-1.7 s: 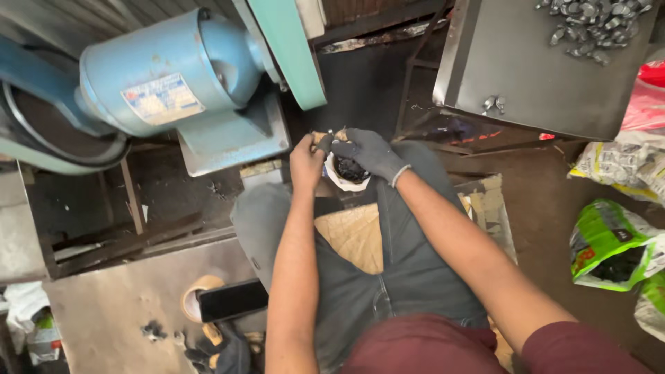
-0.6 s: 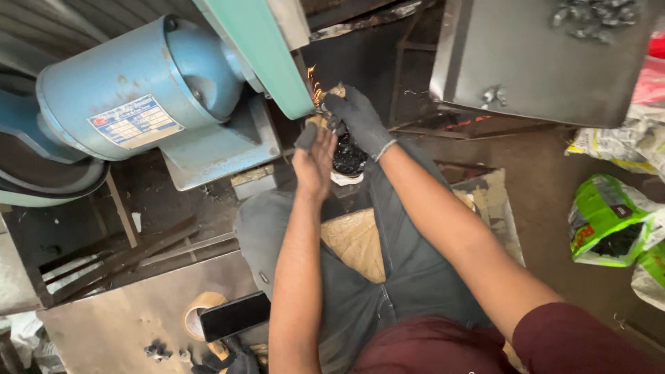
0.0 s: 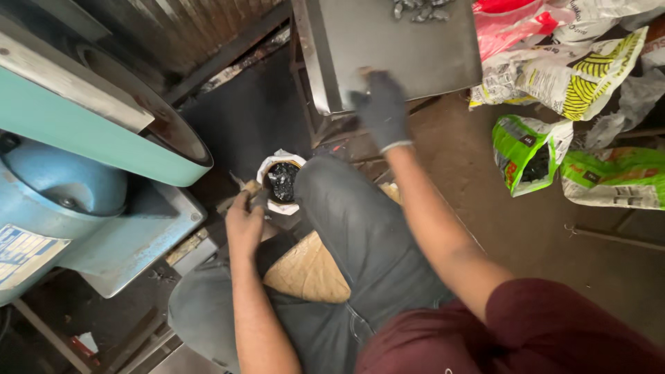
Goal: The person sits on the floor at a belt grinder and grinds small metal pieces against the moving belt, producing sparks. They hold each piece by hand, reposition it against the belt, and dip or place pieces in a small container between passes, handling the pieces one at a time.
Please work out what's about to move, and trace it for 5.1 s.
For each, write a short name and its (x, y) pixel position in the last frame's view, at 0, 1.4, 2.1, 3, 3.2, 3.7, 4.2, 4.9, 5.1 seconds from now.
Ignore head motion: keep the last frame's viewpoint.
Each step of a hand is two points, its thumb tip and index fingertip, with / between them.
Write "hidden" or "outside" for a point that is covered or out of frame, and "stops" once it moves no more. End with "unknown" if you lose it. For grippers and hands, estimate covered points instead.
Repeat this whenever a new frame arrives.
small metal piece: hidden (231, 159) (240, 155) (229, 148) (229, 144) (237, 166) (233, 157) (229, 147) (232, 154)
left hand: (260, 201)/(253, 185) (227, 186)/(229, 170) (246, 176)/(229, 155) (222, 178)/(228, 157) (219, 177)/(228, 156) (230, 185)/(221, 173) (227, 181)/(219, 171) (226, 182)/(231, 159) (232, 192)/(233, 175)
right hand: (347, 90)/(360, 72) (224, 167)/(227, 166) (242, 158)/(246, 163) (231, 137)/(226, 139) (234, 140)/(228, 134) (244, 176)/(245, 169) (233, 167)/(232, 158) (227, 132)/(225, 129) (250, 128)/(243, 121)

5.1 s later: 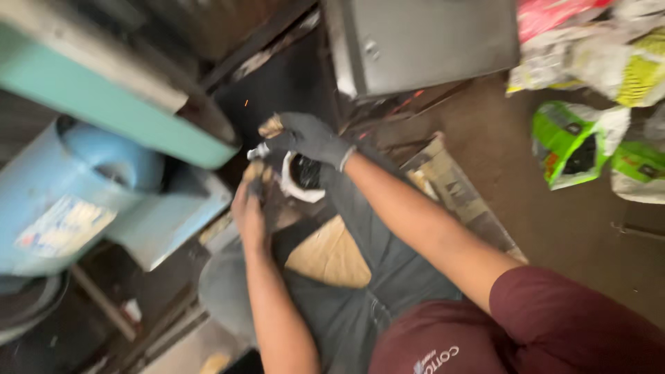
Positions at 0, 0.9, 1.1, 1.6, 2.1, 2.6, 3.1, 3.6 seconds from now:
small metal piece: (372, 50) (267, 175) (247, 171) (249, 158) (269, 166) (251, 146) (254, 160) (251, 154)
left hand: (257, 188)/(259, 172) (269, 185)/(250, 171) (252, 185)/(241, 175) (251, 173)/(254, 157) (261, 179)/(261, 183) (242, 173)/(249, 152) (254, 179)/(244, 168) (254, 177)/(245, 167)
right hand: (275, 127)/(269, 120) (280, 185)/(275, 169) (268, 189)/(269, 183) (251, 163)/(253, 158) (271, 163)/(264, 156) (263, 141)/(257, 135) (263, 167)/(267, 160) (257, 164)/(257, 152)

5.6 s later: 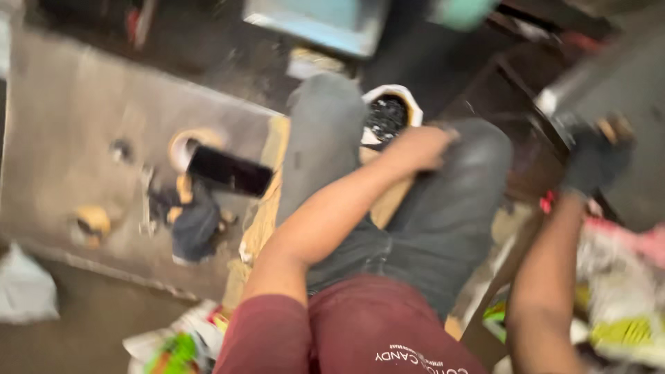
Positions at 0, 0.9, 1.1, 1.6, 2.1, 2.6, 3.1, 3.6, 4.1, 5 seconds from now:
small metal piece: hidden (436, 99) (425, 75) (435, 54) (427, 56) (437, 84) (437, 51) (428, 71) (420, 49) (443, 47)
left hand: (438, 157)/(453, 137) (428, 103)/(437, 76) (397, 86)/(409, 56) (409, 65)/(420, 55) (407, 82)/(416, 65) (411, 83)/(410, 79) (405, 66)/(418, 59) (403, 79)/(409, 63) (411, 56)/(406, 49) (408, 65)/(427, 58)
right hand: (601, 116)/(616, 105) (437, 118)/(437, 108) (426, 107)/(419, 97) (428, 54)/(424, 64) (427, 70)/(425, 72) (433, 87)/(437, 71) (459, 44)/(453, 39) (426, 90)/(427, 86) (428, 58)/(425, 58) (460, 34)/(457, 35)

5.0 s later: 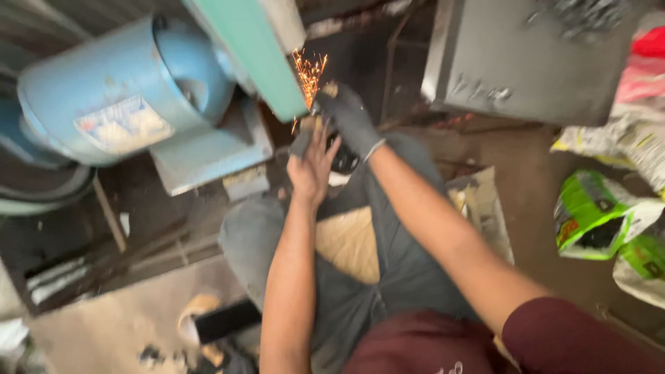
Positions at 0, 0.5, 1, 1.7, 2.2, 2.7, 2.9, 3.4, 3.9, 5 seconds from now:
small metal piece: (477, 89) hidden hidden (305, 139) (306, 117) (308, 119) (301, 121) (315, 128) (319, 126) (305, 120)
left hand: (299, 143)/(313, 122) (331, 172)/(331, 148) (364, 133)/(350, 104) (302, 148)/(298, 136) (302, 141)/(305, 122) (308, 142)/(308, 125) (304, 137)/(304, 123) (300, 138)/(300, 133) (305, 136)/(308, 126) (302, 134)/(298, 125)
right hand: (318, 95)/(318, 95) (445, 81)/(454, 69) unknown

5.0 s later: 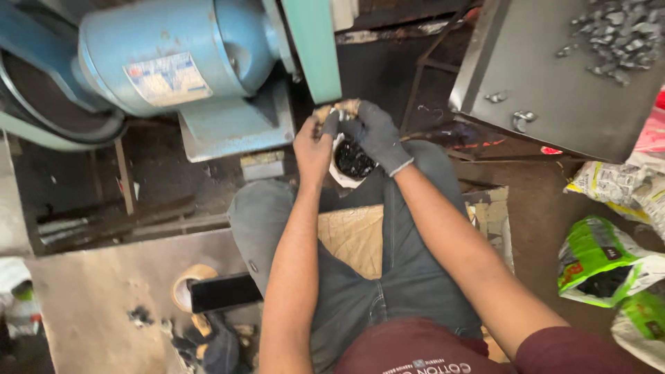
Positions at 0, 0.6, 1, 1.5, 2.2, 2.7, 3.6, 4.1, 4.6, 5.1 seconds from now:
small metal piece: (497, 98) (497, 98) hidden hidden (359, 135) (337, 124) (338, 117) (349, 132) (342, 106) (339, 128)
left hand: (328, 128)/(326, 120) (321, 135)/(335, 118) (354, 162)/(357, 143) (397, 127)/(404, 104) (356, 150)/(339, 118) (328, 137)/(329, 128) (331, 138)/(332, 117) (329, 141)/(331, 143) (321, 126)/(335, 112) (322, 141)/(320, 128)
right hand: (343, 120)/(342, 106) (349, 93)/(345, 94) (474, 101)/(483, 92) (417, 111)/(423, 97) (360, 151)/(361, 145) (338, 132)/(338, 131) (339, 123)/(340, 123) (350, 138)/(345, 121) (352, 93)/(349, 90) (343, 141)/(344, 135)

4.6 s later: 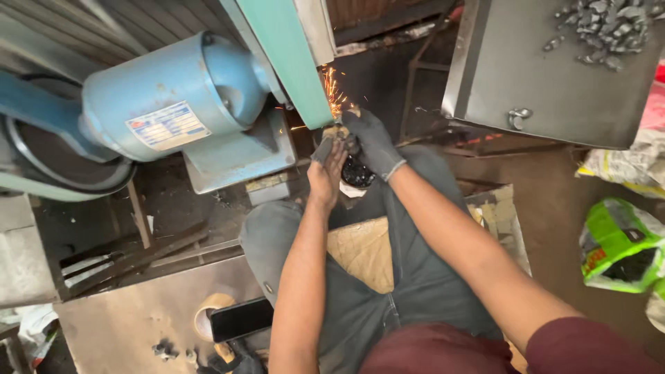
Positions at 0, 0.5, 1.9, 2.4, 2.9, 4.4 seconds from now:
small metal piece: (338, 124) (337, 146) (340, 123) hidden hidden hidden
small metal piece: (523, 112) (523, 112) hidden hidden hidden (330, 130)
left hand: (320, 145)/(332, 129) (322, 159)/(319, 147) (369, 130)/(351, 128) (422, 203)/(435, 178) (397, 158)/(392, 143) (324, 156)/(327, 140)
right hand: (346, 110)/(343, 108) (342, 159)/(342, 152) (349, 94)/(340, 104) unknown

